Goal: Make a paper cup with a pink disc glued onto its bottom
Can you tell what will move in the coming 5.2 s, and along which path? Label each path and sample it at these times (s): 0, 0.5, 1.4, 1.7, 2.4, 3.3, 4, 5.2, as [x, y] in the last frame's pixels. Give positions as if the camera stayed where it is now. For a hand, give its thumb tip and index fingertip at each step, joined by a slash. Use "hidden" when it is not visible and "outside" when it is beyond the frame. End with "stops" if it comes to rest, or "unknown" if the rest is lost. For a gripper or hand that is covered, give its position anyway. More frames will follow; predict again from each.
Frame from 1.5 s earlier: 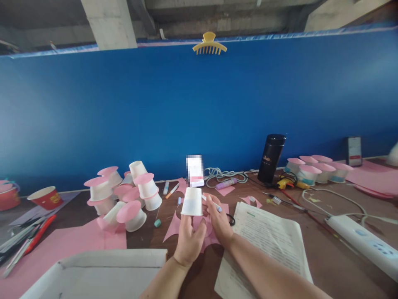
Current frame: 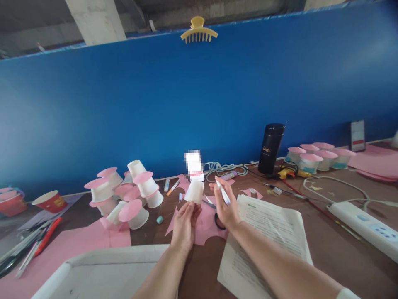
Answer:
white and lilac glue pen: [223, 193] [213, 206] [211, 207] [212, 205] [214, 203] [215, 200] [213, 200] [217, 199]
right hand: [216, 188]/[215, 179] [200, 205]/[194, 199] [200, 204]/[196, 201] [201, 203]/[197, 200] [203, 201]/[200, 201] [204, 200]/[202, 200] [203, 201]/[200, 201] [207, 196]/[205, 191]

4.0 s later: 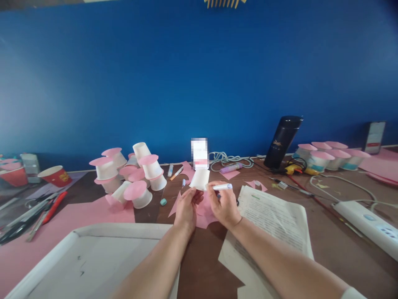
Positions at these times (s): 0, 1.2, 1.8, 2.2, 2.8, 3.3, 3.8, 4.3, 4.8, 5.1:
white paper cup: [200, 179] [199, 178] [210, 180] [204, 178] [199, 177] stops
right hand: [210, 187]/[206, 187] [214, 183]/[211, 178] [215, 177]/[215, 176] [218, 177]/[219, 173] [208, 189]/[203, 185] [209, 187]/[205, 184] stops

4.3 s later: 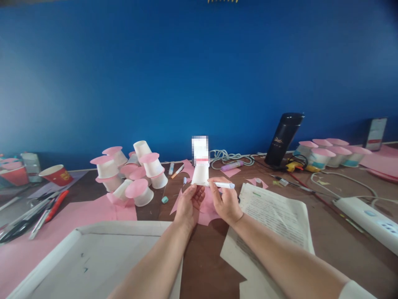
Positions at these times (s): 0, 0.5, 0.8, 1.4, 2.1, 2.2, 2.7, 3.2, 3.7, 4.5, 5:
white paper cup: [201, 174] [201, 175] [201, 175] [201, 175] [208, 177] [209, 177] [200, 173] stops
right hand: [212, 184]/[208, 182] [213, 183]/[208, 182] [213, 183]/[209, 182] [212, 184]/[208, 183] [214, 177]/[213, 175] [214, 177]/[214, 176] [220, 178]/[218, 169] [210, 186]/[208, 185] [209, 186]/[207, 185] [210, 186]/[208, 185] [212, 184]/[210, 184]

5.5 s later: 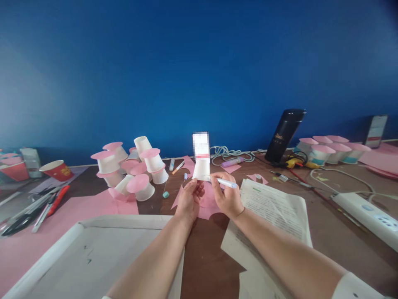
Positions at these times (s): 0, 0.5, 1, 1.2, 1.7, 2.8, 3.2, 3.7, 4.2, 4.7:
white paper cup: [202, 169] [200, 169] [209, 172] [205, 170] [202, 169] [203, 171] [203, 171] [202, 171] [211, 174] [201, 170]
white and lilac glue pen: [225, 182] [229, 177] [223, 178] [228, 177] [221, 183] [224, 182] [224, 180] [227, 177] [226, 176] [219, 189]
right hand: [214, 178]/[211, 178] [220, 172]/[218, 169] [214, 174]/[216, 170] [220, 171]/[221, 166] [210, 181]/[207, 177] [213, 179]/[210, 179] [213, 179]/[210, 180] [219, 171]/[218, 167] [215, 171]/[217, 171] [211, 183]/[205, 177]

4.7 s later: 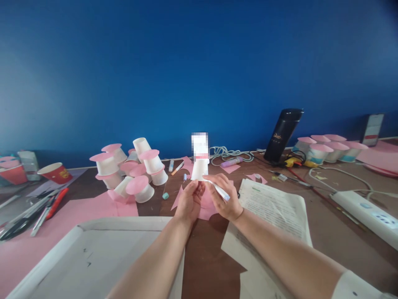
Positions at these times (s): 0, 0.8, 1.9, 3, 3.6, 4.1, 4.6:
white paper cup: [200, 170] [200, 170] [200, 170] [200, 171] [199, 171] [211, 173] [210, 175]
white and lilac glue pen: [219, 189] [221, 185] [222, 182] [221, 183] [228, 178] stops
left hand: [197, 181]/[196, 181] [198, 180]/[197, 181] [198, 180]/[197, 181] [202, 181]/[203, 181] [202, 180]/[203, 181] [213, 186]/[214, 185] [199, 180]/[198, 185]
right hand: [210, 184]/[205, 178] [210, 182]/[207, 180] [211, 180]/[208, 179] [210, 181]/[207, 179] [219, 172]/[216, 168] [217, 169]/[212, 170] [216, 171]/[213, 170]

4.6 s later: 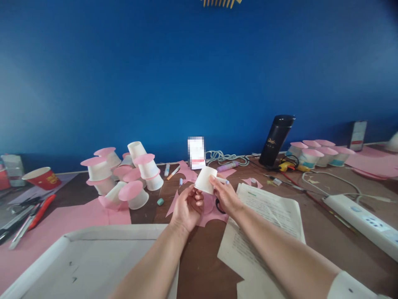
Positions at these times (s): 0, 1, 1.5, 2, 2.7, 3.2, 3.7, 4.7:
white paper cup: [206, 179] [195, 176] [195, 175] [195, 176] [196, 176] [197, 176] [197, 176] [204, 179]
white and lilac glue pen: [221, 180] [215, 190] [217, 188] [217, 188] [217, 188] [216, 190] [215, 191] hidden
left hand: [194, 185]/[193, 190] [192, 185]/[193, 186] [194, 185]/[195, 187] [195, 185]/[198, 186] [198, 186]/[202, 187] [200, 187]/[203, 190] [200, 187]/[203, 192] [195, 185]/[196, 188]
right hand: [212, 176]/[208, 175] [205, 188]/[200, 185] [206, 187]/[202, 184] [207, 186]/[203, 183] [207, 186]/[203, 185] stops

